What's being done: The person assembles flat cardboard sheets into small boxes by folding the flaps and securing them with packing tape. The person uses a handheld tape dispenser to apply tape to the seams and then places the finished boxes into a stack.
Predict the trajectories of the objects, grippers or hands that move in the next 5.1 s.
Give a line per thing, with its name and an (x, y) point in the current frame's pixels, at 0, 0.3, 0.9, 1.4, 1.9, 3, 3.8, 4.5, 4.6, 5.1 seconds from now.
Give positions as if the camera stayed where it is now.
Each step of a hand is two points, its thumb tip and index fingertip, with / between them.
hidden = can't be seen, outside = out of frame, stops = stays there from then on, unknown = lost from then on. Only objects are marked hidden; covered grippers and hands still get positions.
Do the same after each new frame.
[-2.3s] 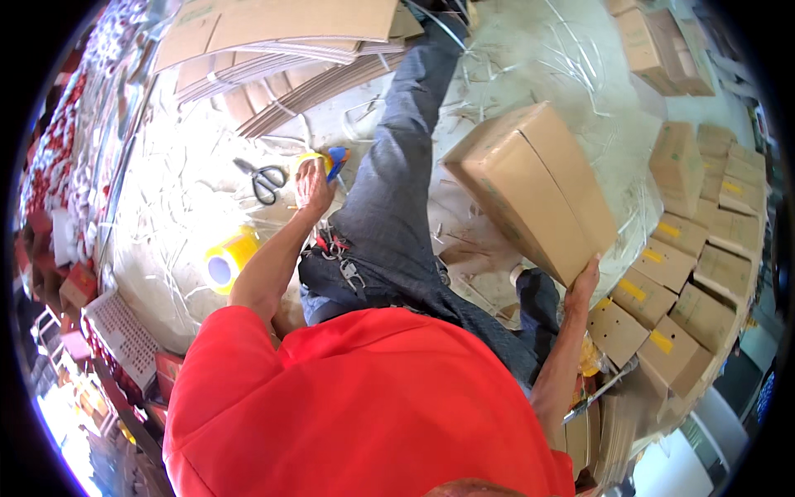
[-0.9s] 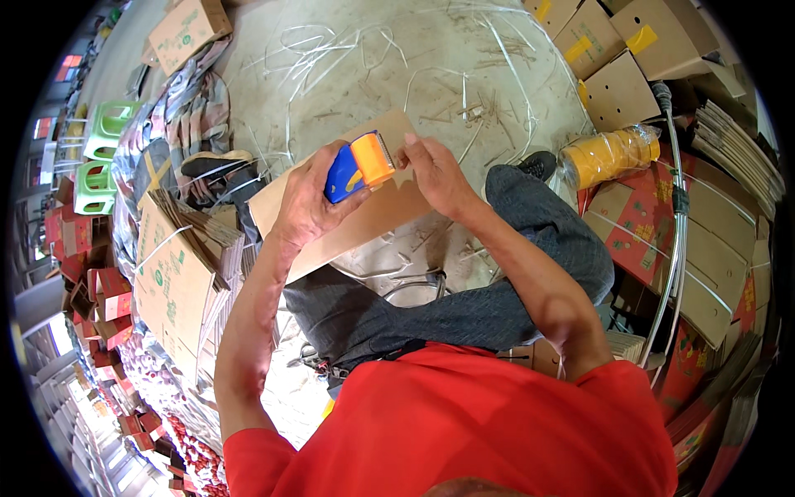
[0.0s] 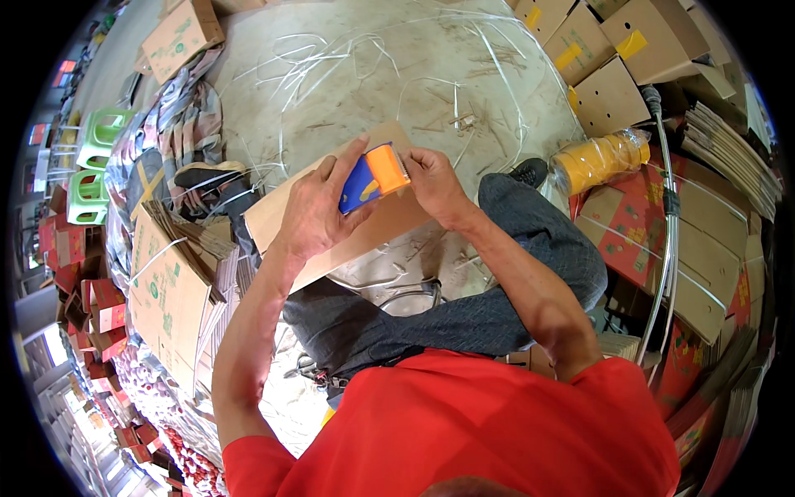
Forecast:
blue and orange tape dispenser: (373, 176) (378, 177) (371, 184) (377, 184) (377, 183) (381, 178) (253, 259) (325, 207) (325, 204) (348, 204)
brown cardboard box with green print: (338, 211) (338, 211) (338, 211) (338, 211) (338, 211) (345, 211) (344, 207) (426, 155) (426, 155) (419, 168)
left hand: (373, 202)/(366, 143) (368, 211)/(387, 155) (356, 209)/(380, 163) (368, 206)/(382, 167) (365, 204)/(385, 164) (373, 188)/(375, 176) (245, 267)/(259, 237) (338, 225)/(327, 192) (336, 224)/(325, 191) (350, 221)/(351, 192)
right hand: (399, 158)/(394, 174) (444, 136)/(445, 147) (489, 132)/(491, 148) (441, 168)/(440, 180) (446, 139)/(446, 135) (406, 132)/(401, 147) (412, 148)/(415, 164) (511, 95)/(512, 104) (514, 97)/(515, 106) (518, 95)/(516, 109)

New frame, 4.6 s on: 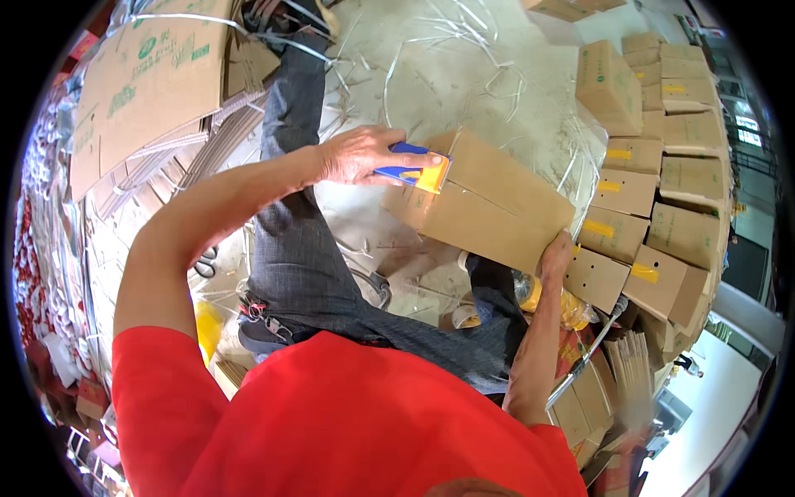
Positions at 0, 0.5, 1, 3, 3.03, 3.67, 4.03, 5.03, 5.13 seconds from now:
blue and orange tape dispenser: (415, 166) (390, 160) (369, 144) hidden hidden hidden hidden (240, 236) (240, 236)
brown cardboard box with green print: (484, 201) (473, 205) (478, 208) (496, 221) (496, 222) (520, 234) hidden hidden hidden
brown cardboard box with green print: (149, 84) (149, 84) (149, 84) (149, 84) (149, 84) (149, 84) (149, 84) (125, 98) (128, 90)
left hand: (396, 184)/(439, 164) (376, 177)/(411, 164) (397, 175)/(392, 172) (439, 152)/(429, 135) (436, 154)/(426, 139) (462, 160)/(467, 148) unknown
right hand: (565, 229)/(554, 229) (571, 234)/(555, 234) (570, 233)/(558, 234) (577, 252)/(573, 247) (577, 254)/(572, 250) (606, 259)/(606, 252) (632, 269)/(635, 264) (521, 194)/(523, 178) (517, 195)/(519, 180)

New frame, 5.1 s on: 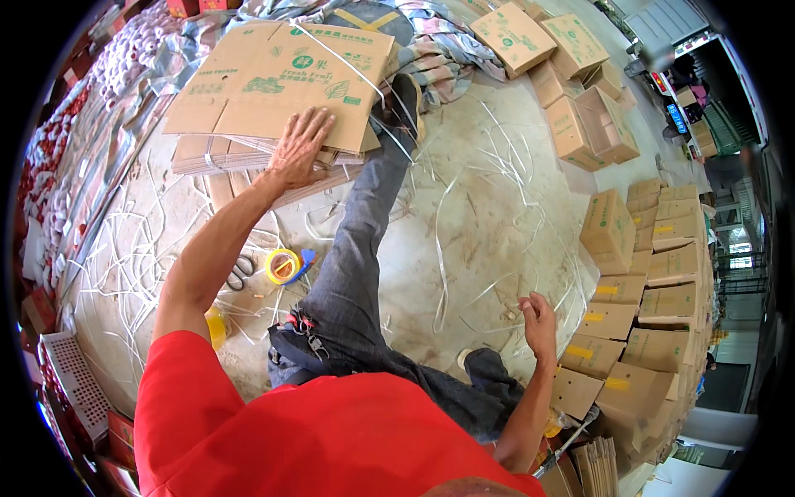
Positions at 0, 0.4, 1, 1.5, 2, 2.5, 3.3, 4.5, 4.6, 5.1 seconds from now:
brown cardboard box with green print: (283, 84) (280, 83) (444, 178) (503, 314) (515, 319) (496, 321) (507, 292) (497, 280) stops
left hand: (328, 169)/(331, 115) (349, 149)/(350, 115) (525, 322)/(534, 311) (467, 256)/(466, 245) (461, 321)/(463, 304) (454, 327)/(452, 312) (476, 236)/(474, 224) (490, 284)/(485, 259) (486, 279)/(486, 255) (475, 250)/(477, 209)
right hand: (527, 303)/(529, 293) (501, 293)/(504, 283) (514, 302)/(545, 287) (573, 351)/(566, 346) (560, 337)/(555, 334) (560, 343)/(558, 330) (547, 339)/(551, 329) (546, 315)/(539, 312) (549, 323)/(546, 320) (519, 326)/(523, 320)

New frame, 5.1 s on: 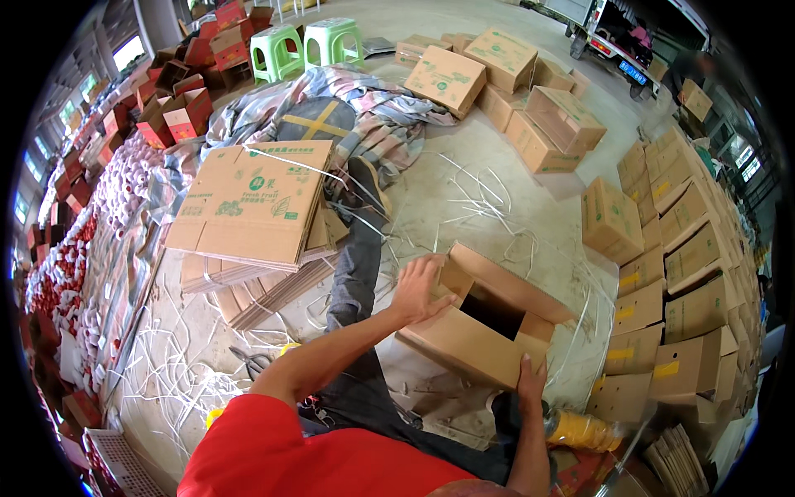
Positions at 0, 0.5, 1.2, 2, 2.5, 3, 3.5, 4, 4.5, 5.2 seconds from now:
blue and orange tape dispenser: (291, 350) (291, 350) (291, 350) (291, 350) (291, 350) (301, 355) (312, 310) (494, 329) (500, 334) (511, 342)
brown cardboard box with green print: (482, 317) (470, 315) (467, 336) (460, 334) (473, 335) (466, 337) (457, 335) (447, 334) (468, 338) (474, 341)
left hand: (452, 299)/(440, 260) (425, 310)/(409, 265) (512, 333)/(526, 318) (483, 357)/(515, 334) (412, 335)/(419, 308) (313, 367)/(303, 354) (323, 332)/(301, 317) (470, 344)/(477, 315) (473, 343)/(483, 318) (481, 348)/(506, 323)
right hand: (526, 355)/(533, 347) (521, 357)/(523, 349) (514, 360)/(523, 352) (520, 357)/(511, 357) (533, 354)/(520, 354) (544, 349)/(533, 349) (530, 355)/(519, 353) (512, 349)/(506, 349) (530, 343)/(513, 347) (514, 342)/(497, 350)

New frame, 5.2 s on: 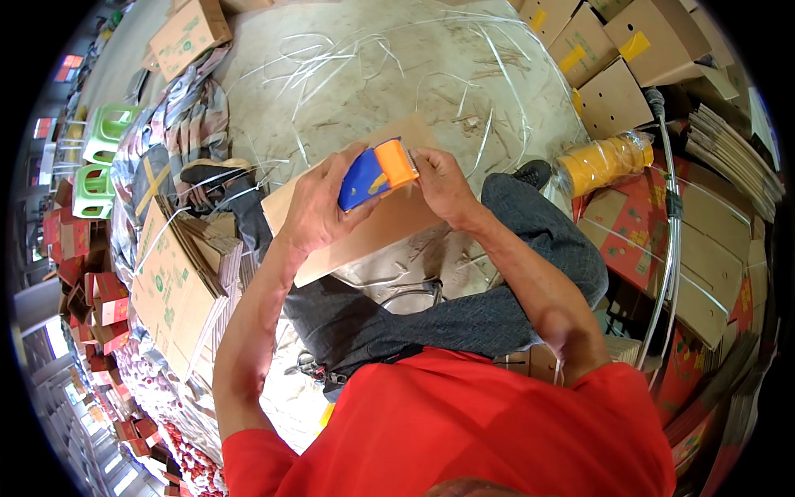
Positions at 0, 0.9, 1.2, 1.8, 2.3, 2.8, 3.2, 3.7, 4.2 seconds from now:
blue and orange tape dispenser: (376, 174) (385, 179) (389, 173) (403, 169) (397, 169) (386, 171) (380, 179) (375, 191) (251, 254)
brown cardboard box with green print: (354, 205) (354, 205) (354, 205) (373, 199) (387, 179) (359, 201) (329, 213) (284, 242) (269, 244)
left hand: (375, 199)/(367, 154) (365, 209)/(389, 161) (372, 201)/(393, 160) (376, 199)/(403, 157) (373, 202)/(397, 160) (379, 195)/(393, 164) (381, 185)/(385, 174) (380, 185)/(383, 175) (259, 265)/(270, 226)
right hand: (411, 154)/(407, 176) (505, 128)/(507, 148) (487, 143)/(488, 158) (437, 172)/(431, 180) (416, 120)/(403, 114) (418, 154)/(415, 157) (432, 119)/(430, 141) (430, 151)/(436, 158) (437, 144)/(441, 157)

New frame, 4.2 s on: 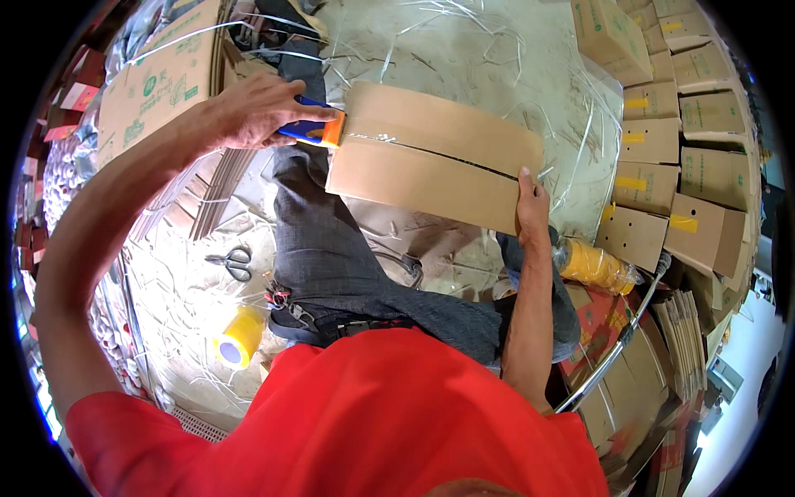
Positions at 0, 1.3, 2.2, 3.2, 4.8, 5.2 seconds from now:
blue and orange tape dispenser: (314, 125) (472, 152) (377, 159) (401, 142) (245, 231) (265, 252)
brown cardboard box with green print: (435, 158) (546, 190) (488, 174) (498, 168) (512, 174) (518, 179)
left hand: (292, 139)/(341, 111) (466, 165)/(490, 145) (410, 182)/(410, 182) (414, 143)/(395, 127) (268, 241)/(235, 226) (283, 258)/(253, 244)
right hand: (524, 168)/(511, 176) (583, 216)/(602, 183) (585, 182)/(597, 188) (607, 187)/(600, 189) (618, 207)/(606, 200) (616, 213)/(606, 204)

